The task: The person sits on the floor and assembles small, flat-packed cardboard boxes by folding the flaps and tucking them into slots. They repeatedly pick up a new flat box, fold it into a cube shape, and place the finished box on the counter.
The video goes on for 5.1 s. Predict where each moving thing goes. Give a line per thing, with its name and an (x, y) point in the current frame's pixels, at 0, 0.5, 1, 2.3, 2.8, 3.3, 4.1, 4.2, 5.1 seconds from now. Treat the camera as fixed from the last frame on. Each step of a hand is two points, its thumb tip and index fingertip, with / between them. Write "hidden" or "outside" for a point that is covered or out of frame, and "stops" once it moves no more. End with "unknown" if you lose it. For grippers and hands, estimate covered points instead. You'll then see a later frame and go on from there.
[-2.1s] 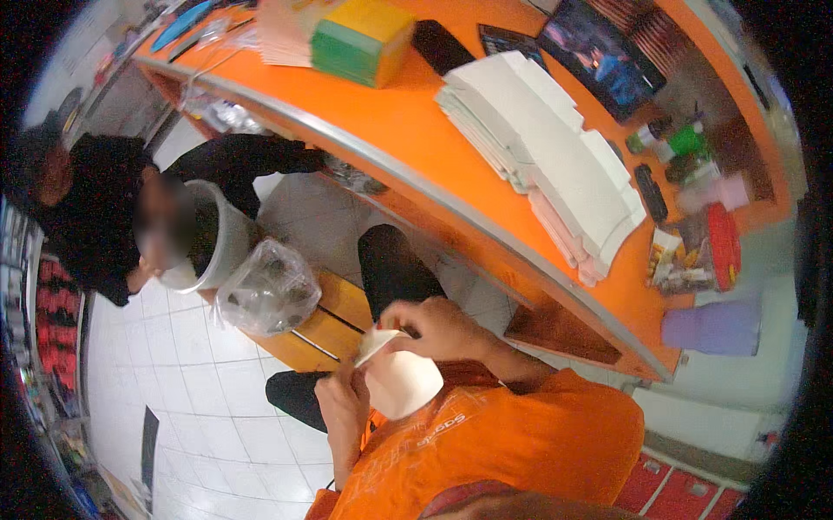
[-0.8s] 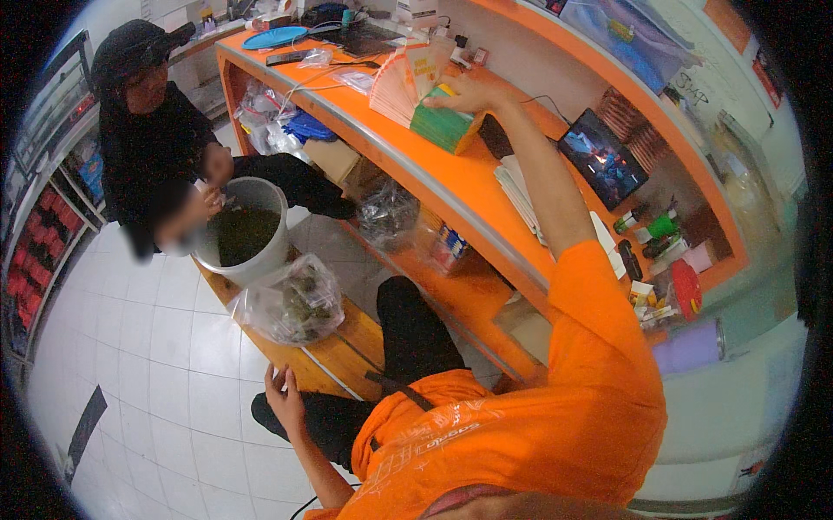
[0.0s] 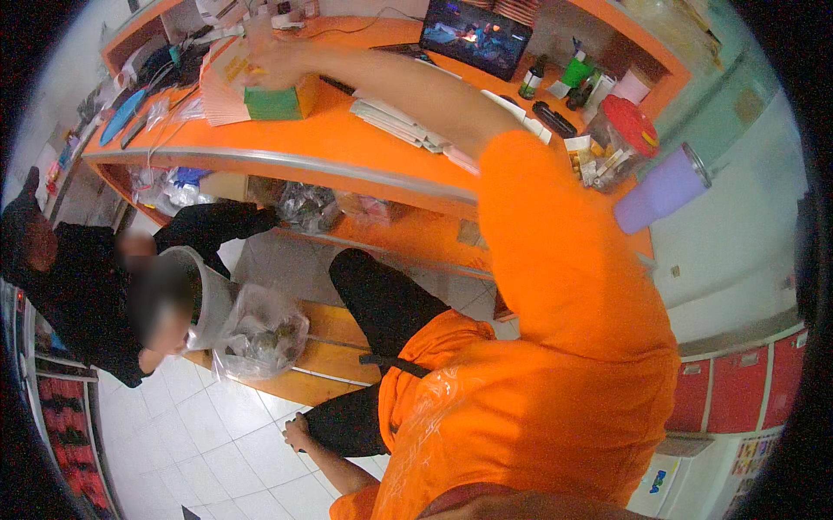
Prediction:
green, yellow and orange printed cardboard box: (501, 114) (461, 124) (443, 50) (291, 340) (306, 344) (314, 367) (292, 367) (290, 367) (322, 333)
left hand: (299, 416)/(292, 424) (299, 418)/(292, 425) (296, 420)/(287, 427) (302, 351)/(302, 358) (325, 346)/(314, 346) (343, 381)/(330, 381) (337, 388)/(323, 387) (338, 386)/(323, 385) (381, 347)/(349, 313)
right hand: (241, 89)/(247, 68) (392, 128)/(416, 112) (435, 42)/(436, 39) (351, 356)/(336, 342) (346, 313)/(341, 309) (362, 344)/(353, 331) (355, 346)/(354, 335) (355, 349)/(355, 339) (351, 317)/(342, 300)

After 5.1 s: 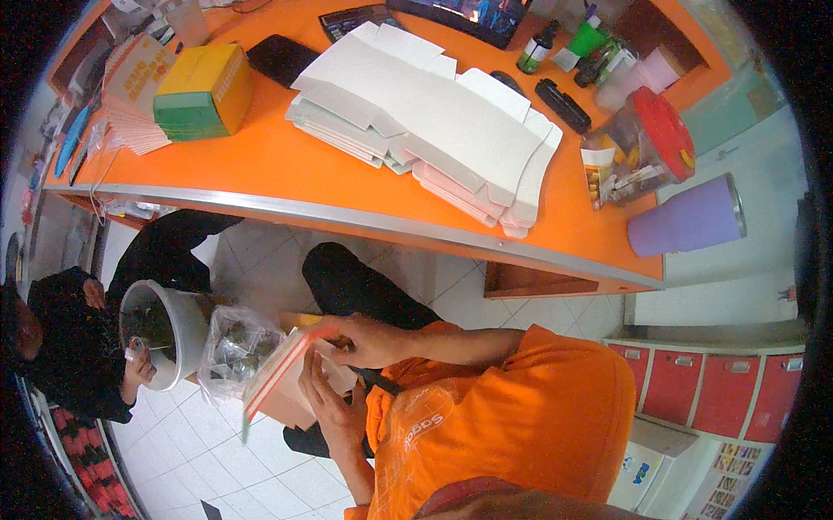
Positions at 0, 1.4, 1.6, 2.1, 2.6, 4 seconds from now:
green, yellow and orange printed cardboard box: (293, 380) (279, 388) (284, 389) (285, 356) (297, 357) (323, 388)
left hand: (358, 378)/(320, 352) (325, 377)/(334, 379) (328, 378)/(331, 377) (333, 355)/(326, 350) (294, 359)/(274, 348) (319, 377)/(315, 374)
right hand: (322, 358)/(311, 338) (335, 378)/(332, 369) (335, 375)/(332, 368) (332, 373)/(345, 349) (336, 378)/(301, 340) (332, 367)/(327, 360)

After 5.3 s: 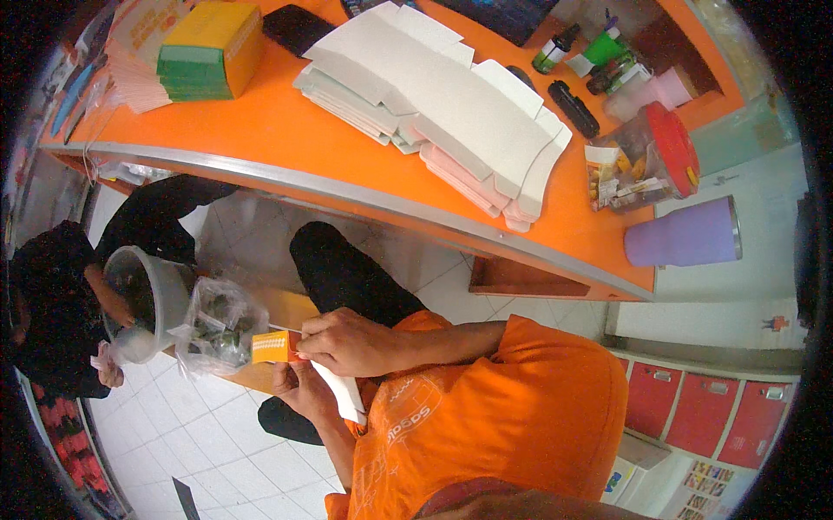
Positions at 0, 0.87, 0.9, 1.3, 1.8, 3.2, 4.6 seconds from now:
green, yellow and orange printed cardboard box: (302, 361) (286, 373) (286, 373) (284, 367) (289, 375) (279, 370) (313, 382)
left hand: (296, 358)/(291, 349) (324, 359)/(300, 335) (328, 357)/(299, 337) (311, 351)/(298, 346) (292, 361)/(293, 364) (284, 353)/(268, 350) (362, 385)/(369, 386)
right hand: (311, 361)/(303, 354) (307, 350)/(298, 324) (308, 347)/(299, 324) (311, 339)/(293, 321) (312, 356)/(286, 346) (312, 390)/(286, 342) (371, 363)/(369, 359)

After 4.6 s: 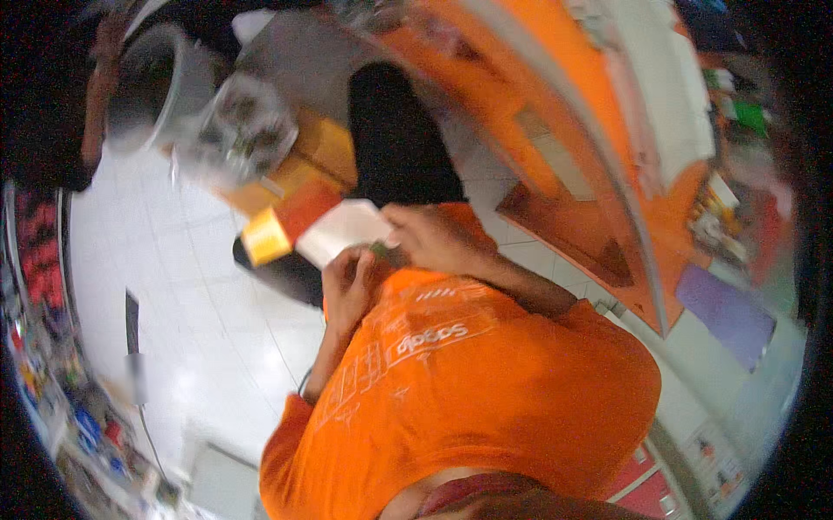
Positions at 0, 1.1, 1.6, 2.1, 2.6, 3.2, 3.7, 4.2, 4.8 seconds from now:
green, yellow and orange printed cardboard box: (319, 224) (322, 210) (324, 198) (286, 187) (330, 209) (363, 238) (346, 236) (311, 217) (302, 201)
left hand: (371, 249)/(375, 254) (374, 245)/(377, 239) (378, 240)/(375, 224) (288, 197)/(303, 181) (323, 205)/(312, 191) (348, 213)/(355, 209) (342, 215)/(343, 207) (312, 210)/(311, 200) (305, 220)/(301, 200)
right hand: (395, 231)/(394, 225) (381, 247)/(388, 244) (372, 253)/(392, 227) (359, 242)/(354, 198) (362, 188)/(355, 173) (379, 205)/(381, 199) (359, 214)/(360, 207) (348, 226)/(341, 216) (342, 245)/(341, 234)

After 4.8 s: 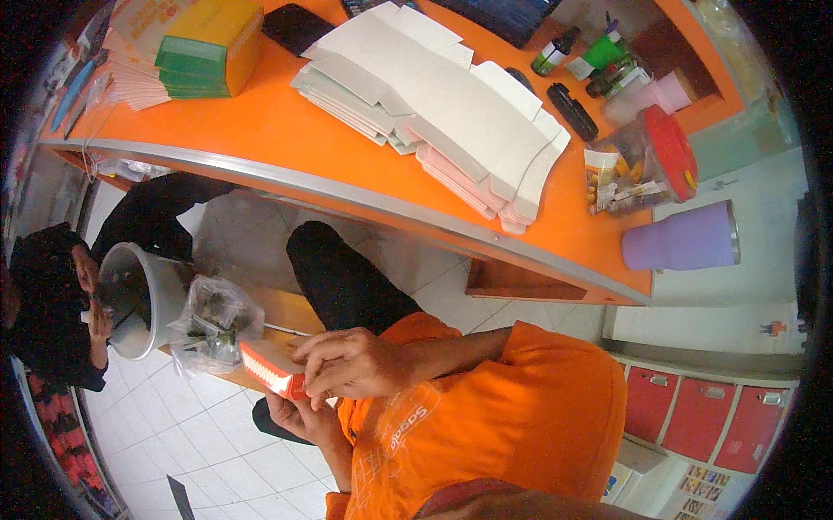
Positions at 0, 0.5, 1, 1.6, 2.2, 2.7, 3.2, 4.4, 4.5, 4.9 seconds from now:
green, yellow and orange printed cardboard box: (280, 373) (309, 383) (342, 378) (335, 390) (331, 374) (328, 371) (342, 384) (202, 51) (203, 46) (193, 48)
left hand: (290, 385)/(282, 371) (315, 374)/(301, 366) (249, 401)/(238, 377) (262, 380)/(283, 383) (297, 381)/(293, 368) (327, 381)/(285, 369) (310, 386)/(297, 374) (321, 321)/(290, 301) (327, 318)/(297, 298) (325, 313)/(306, 306)
right hand: (317, 395)/(311, 388) (317, 392)/(290, 366) (306, 326)/(302, 326) (287, 350)/(291, 349) (319, 338)/(331, 341) (331, 359)/(319, 335) (342, 359)/(326, 334) (174, 80)/(182, 31) (166, 76)/(186, 24) (158, 77)/(176, 36)

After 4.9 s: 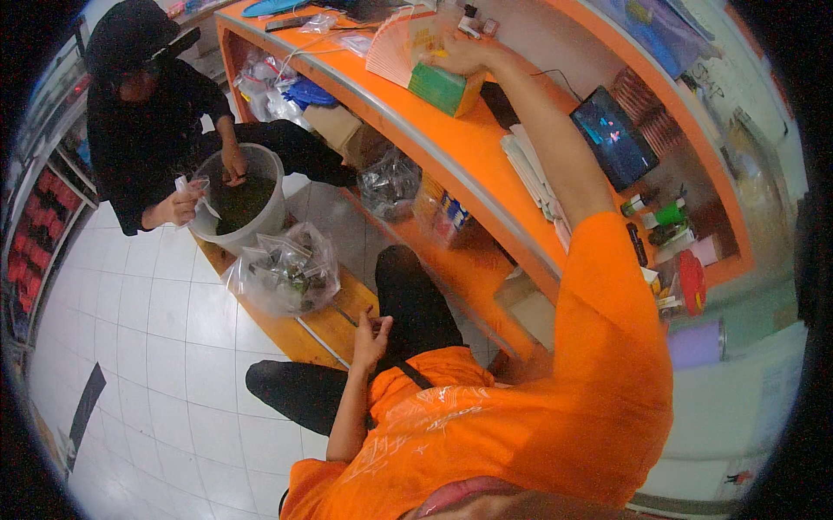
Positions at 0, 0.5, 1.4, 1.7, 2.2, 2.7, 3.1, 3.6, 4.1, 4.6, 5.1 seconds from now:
green, yellow and orange printed cardboard box: (527, 149) (527, 149) (605, 119) (392, 222) (349, 318) (384, 282) (340, 300) (344, 323) (351, 311) (348, 282) (364, 299)
left hand: (388, 319)/(372, 306) (371, 324)/(364, 318) (336, 296)/(330, 286) (291, 330)/(292, 327) (340, 316)/(342, 321) (379, 295)/(371, 292) (382, 306)/(369, 299) (386, 324)/(378, 317) (371, 319)/(361, 305) (375, 322)/(357, 304) (408, 344)/(389, 309)
right hand: (414, 66)/(425, 47) (491, 83)/(499, 64) (616, 140)/(614, 125) (406, 334)/(392, 312) (389, 352)/(385, 337) (425, 304)/(414, 286) (413, 294)/(413, 290) (412, 307)/(410, 300) (412, 313)/(410, 308) (406, 314)/(425, 298) (397, 318)/(394, 305)

